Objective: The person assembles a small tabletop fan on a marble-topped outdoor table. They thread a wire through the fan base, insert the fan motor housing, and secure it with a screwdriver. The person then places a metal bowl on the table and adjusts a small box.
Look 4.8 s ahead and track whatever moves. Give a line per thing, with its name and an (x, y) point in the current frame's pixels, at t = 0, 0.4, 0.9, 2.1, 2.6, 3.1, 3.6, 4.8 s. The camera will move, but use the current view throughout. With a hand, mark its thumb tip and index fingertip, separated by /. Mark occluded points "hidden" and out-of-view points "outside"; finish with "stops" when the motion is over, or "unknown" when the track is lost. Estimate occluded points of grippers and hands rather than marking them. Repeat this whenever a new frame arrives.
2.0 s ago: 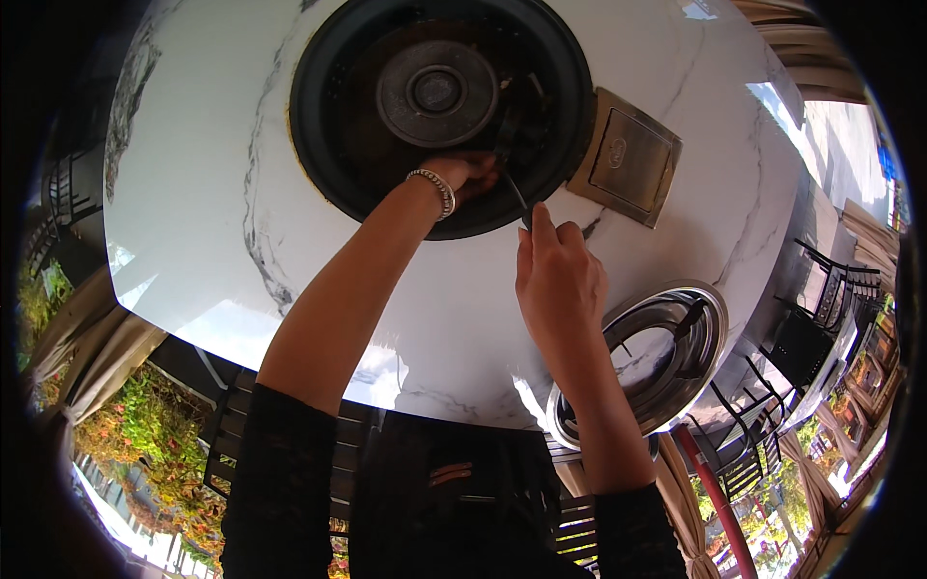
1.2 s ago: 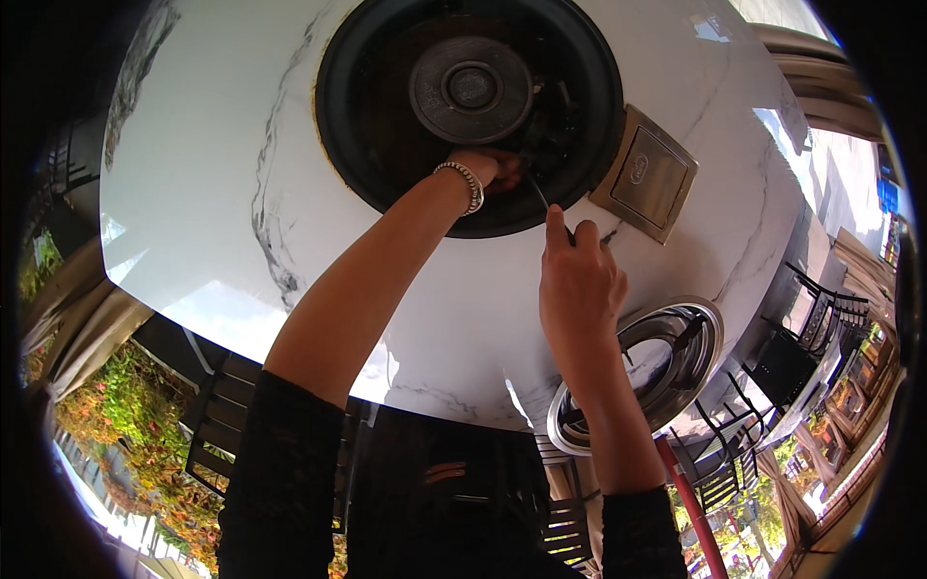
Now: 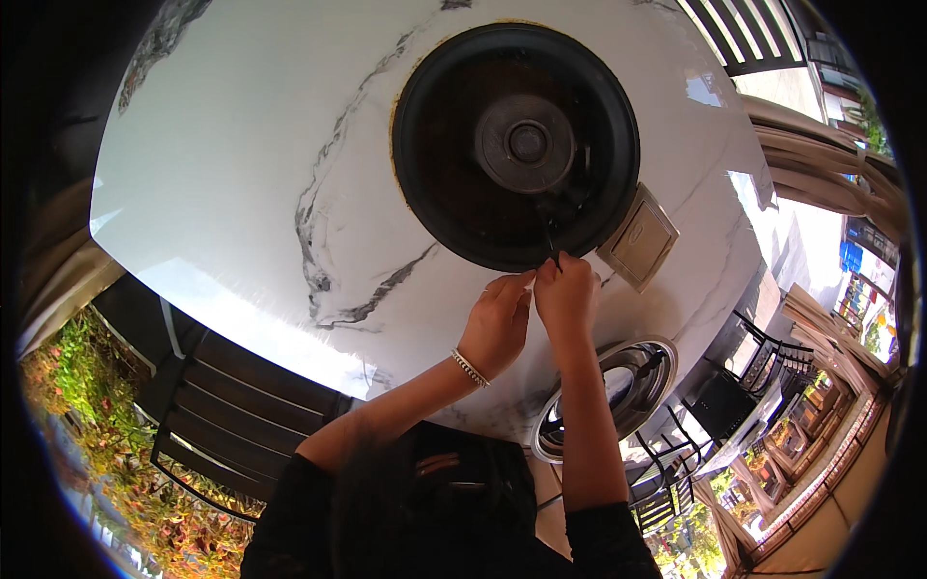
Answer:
left hand: (523, 296)/(535, 276) (557, 308)/(561, 286) (554, 297)/(553, 281) (558, 243)/(558, 266) (560, 252)/(565, 262) (522, 289)/(541, 290) (478, 303)/(493, 295) (516, 303)/(529, 276)
right hand: (552, 263)/(554, 268) (573, 257)/(583, 246) (570, 253)/(575, 255) (562, 253)/(552, 262) (561, 295)/(574, 263) (552, 252)/(554, 259) (550, 259)/(561, 258) (564, 237)/(554, 251)

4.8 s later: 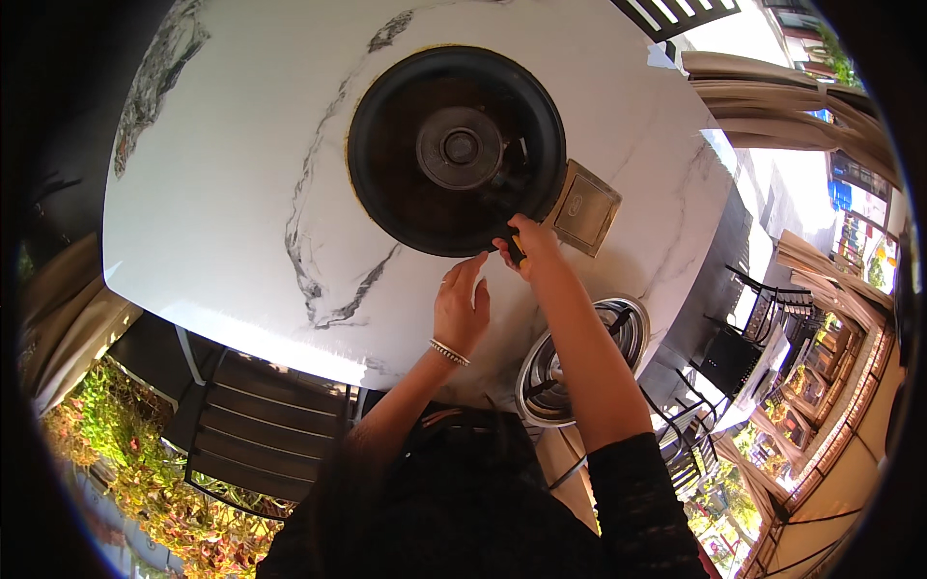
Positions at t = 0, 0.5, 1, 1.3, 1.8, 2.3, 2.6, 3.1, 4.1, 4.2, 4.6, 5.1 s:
black and yellow handled screwdriver: (511, 240) (503, 222) (515, 224) (514, 234) (526, 232) (509, 234) (521, 231) (534, 356) (604, 426) (607, 431) (610, 442) (656, 407)
left hand: (475, 283)/(481, 258) (511, 243)/(521, 227) (511, 249)/(521, 233) (492, 246)/(504, 212) (496, 236)/(508, 228) (478, 256)/(488, 232) (471, 300)/(481, 277) (426, 361)/(425, 336) (568, 179)/(551, 174) (564, 167)/(550, 166) (627, 169)/(619, 168) (606, 197)/(592, 189)
right hand: (514, 220)/(509, 234) (507, 226)/(518, 230) (514, 268)/(519, 260) (503, 247)/(506, 254) (505, 232)/(520, 228) (495, 249)/(504, 255) (504, 218)/(497, 228) (495, 341)/(493, 349) (573, 421)/(569, 428) (577, 425)/(573, 432) (584, 436)/(581, 443) (631, 406)/(629, 414)

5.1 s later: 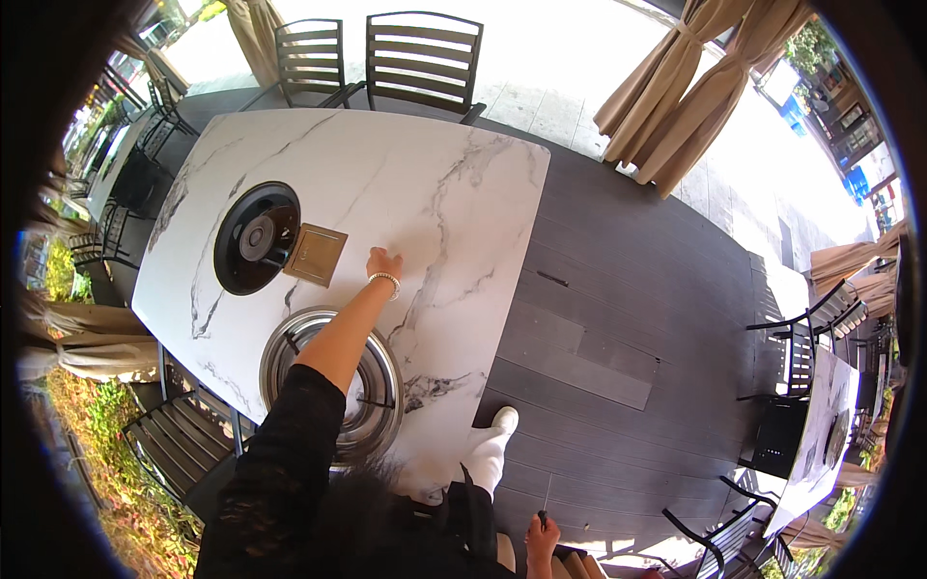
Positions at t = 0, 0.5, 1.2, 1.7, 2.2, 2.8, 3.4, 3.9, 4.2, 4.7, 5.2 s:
black and yellow handled screwdriver: (545, 508) (617, 456) (472, 195) (458, 166) stops
left hand: (399, 256)/(386, 253) (398, 285)/(392, 286) (457, 246)/(453, 238) (460, 290)/(436, 286) (550, 417)/(531, 432) (600, 426)/(583, 445) (515, 457)/(501, 475) (438, 473)/(440, 493) stops
right hand: (537, 515)/(535, 526) (608, 467)/(609, 477) (488, 209)/(496, 205) (472, 182)/(472, 165) (477, 200)/(463, 174) (350, 258)/(327, 246) (320, 259)/(333, 250) (344, 267)/(351, 262) (354, 255)/(357, 252) stops

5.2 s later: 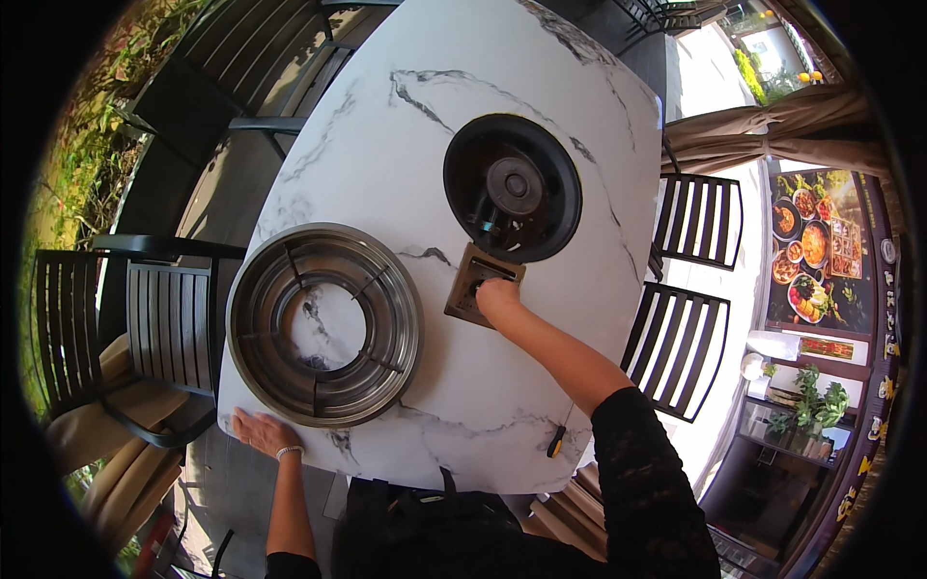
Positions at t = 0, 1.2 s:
right hand: (486, 299)/(488, 297) (455, 403)/(460, 388)

